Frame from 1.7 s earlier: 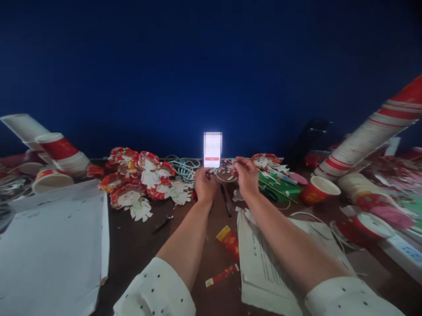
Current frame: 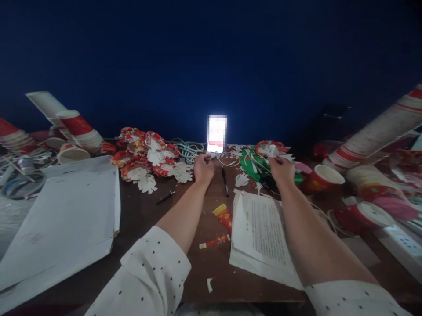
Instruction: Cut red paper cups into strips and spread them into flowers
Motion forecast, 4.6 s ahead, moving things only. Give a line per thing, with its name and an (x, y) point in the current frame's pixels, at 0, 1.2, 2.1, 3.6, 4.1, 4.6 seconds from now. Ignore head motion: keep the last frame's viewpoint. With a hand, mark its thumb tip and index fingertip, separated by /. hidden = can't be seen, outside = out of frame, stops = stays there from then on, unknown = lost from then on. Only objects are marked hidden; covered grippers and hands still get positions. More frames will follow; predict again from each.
right hand: (268, 158)/(268, 160) (239, 180)/(235, 171) (239, 198)/(236, 185) (220, 167)/(216, 164) stops

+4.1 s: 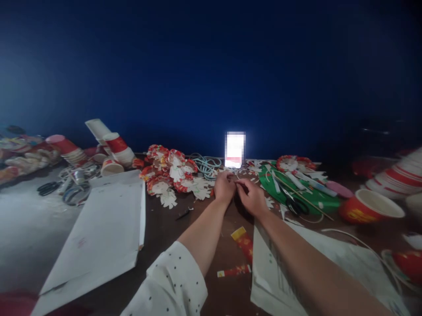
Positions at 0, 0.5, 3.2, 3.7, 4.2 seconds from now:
short stack of red paper cups with pink end: outside outside outside outside (375, 127)
right hand: (238, 185)/(235, 182) (240, 185)/(235, 183) outside unknown

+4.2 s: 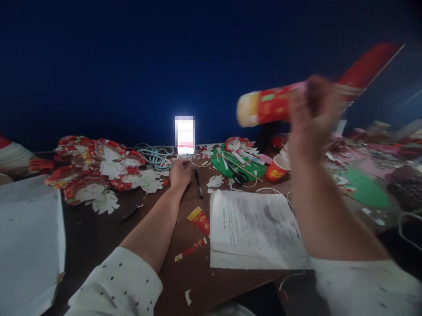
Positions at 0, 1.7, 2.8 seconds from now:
short stack of red paper cups with pink end: (277, 104) (217, 150) (254, 145)
left hand: (190, 166)/(191, 162) (189, 158)/(190, 165) (190, 157)/(190, 164)
right hand: (300, 91)/(309, 80) (226, 144)/(225, 144) (258, 147)/(273, 141)

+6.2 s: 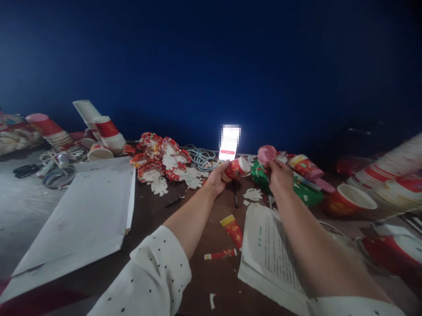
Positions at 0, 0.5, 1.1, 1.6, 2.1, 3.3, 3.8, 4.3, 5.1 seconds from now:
red paper cup with yellow band: (236, 169) (236, 169) (229, 165) (228, 162) (237, 164) (233, 162) (238, 159) (235, 152) (233, 149)
black-handled scissors: (282, 193) (282, 193) (282, 193) (282, 193) (282, 193) (280, 193) (286, 192) (292, 192) (251, 158)
pink paper piece: (266, 155) (300, 274) hidden hidden hidden hidden hidden hidden hidden
black pen: (235, 195) (235, 195) (235, 195) (234, 182) (223, 197) stops
left hand: (229, 160)/(233, 161) (230, 159)/(233, 161) (216, 154)/(228, 156) (215, 153)/(230, 155) (223, 155)/(236, 158) (217, 153)/(228, 161) (231, 157)/(233, 162) stops
right hand: (269, 160)/(269, 159) (299, 253)/(294, 253) (243, 199)/(244, 202) (235, 184)/(235, 178) (235, 166)/(238, 159) (285, 203)/(288, 203) unknown

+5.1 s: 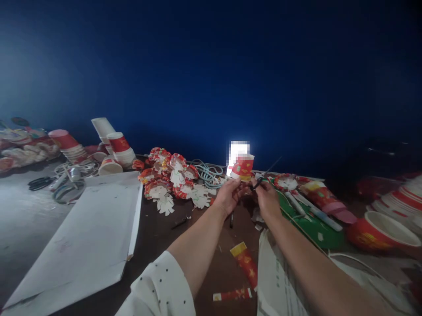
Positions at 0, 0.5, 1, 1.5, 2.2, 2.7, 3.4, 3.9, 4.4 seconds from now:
red paper cup with yellow band: (243, 168) (246, 170) (246, 169) (244, 169) (229, 160) (224, 160) (231, 162) stops
black-handled scissors: (262, 177) (264, 180) (261, 184) (264, 183) (246, 185) (242, 186) stops
left hand: (241, 178)/(242, 177) (237, 176)/(239, 177) (239, 179)/(240, 180) (237, 180)/(238, 179) (225, 173)/(227, 172) (225, 175)/(224, 172) (229, 175)/(230, 175) (229, 175)/(232, 175) (230, 175)/(234, 175)
right hand: (251, 177)/(252, 181) (254, 179)/(257, 183) (254, 183)/(256, 186) (254, 183)/(258, 185) (239, 187)/(242, 194) (235, 192)/(239, 198) (233, 194)/(239, 198) (234, 194)/(239, 198) (236, 191)/(241, 199)

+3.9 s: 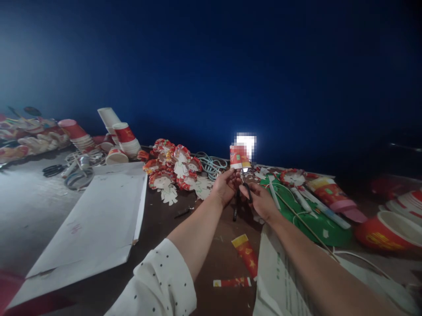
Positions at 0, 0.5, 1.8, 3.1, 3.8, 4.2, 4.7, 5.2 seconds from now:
red paper cup with yellow band: (239, 157) (239, 157) (240, 161) (246, 163) (249, 180) (244, 176) (239, 169) (231, 166)
black-handled scissors: (245, 183) (244, 181) (247, 184) (256, 179) (266, 192) (265, 192) (262, 190) (256, 190)
left hand: (234, 169)/(237, 168) (234, 169)/(239, 169) (237, 170)/(237, 173) (240, 166)/(240, 175) (241, 168)/(239, 169) (238, 168)/(235, 169) (231, 165)/(225, 164) (223, 161)/(220, 163)
right hand: (238, 187)/(243, 192) (240, 185)/(245, 194) (242, 183)/(246, 193) (250, 179)/(255, 191) (268, 199)/(273, 198) (261, 200)/(267, 200) (261, 200)/(266, 199) (254, 197)/(259, 196)

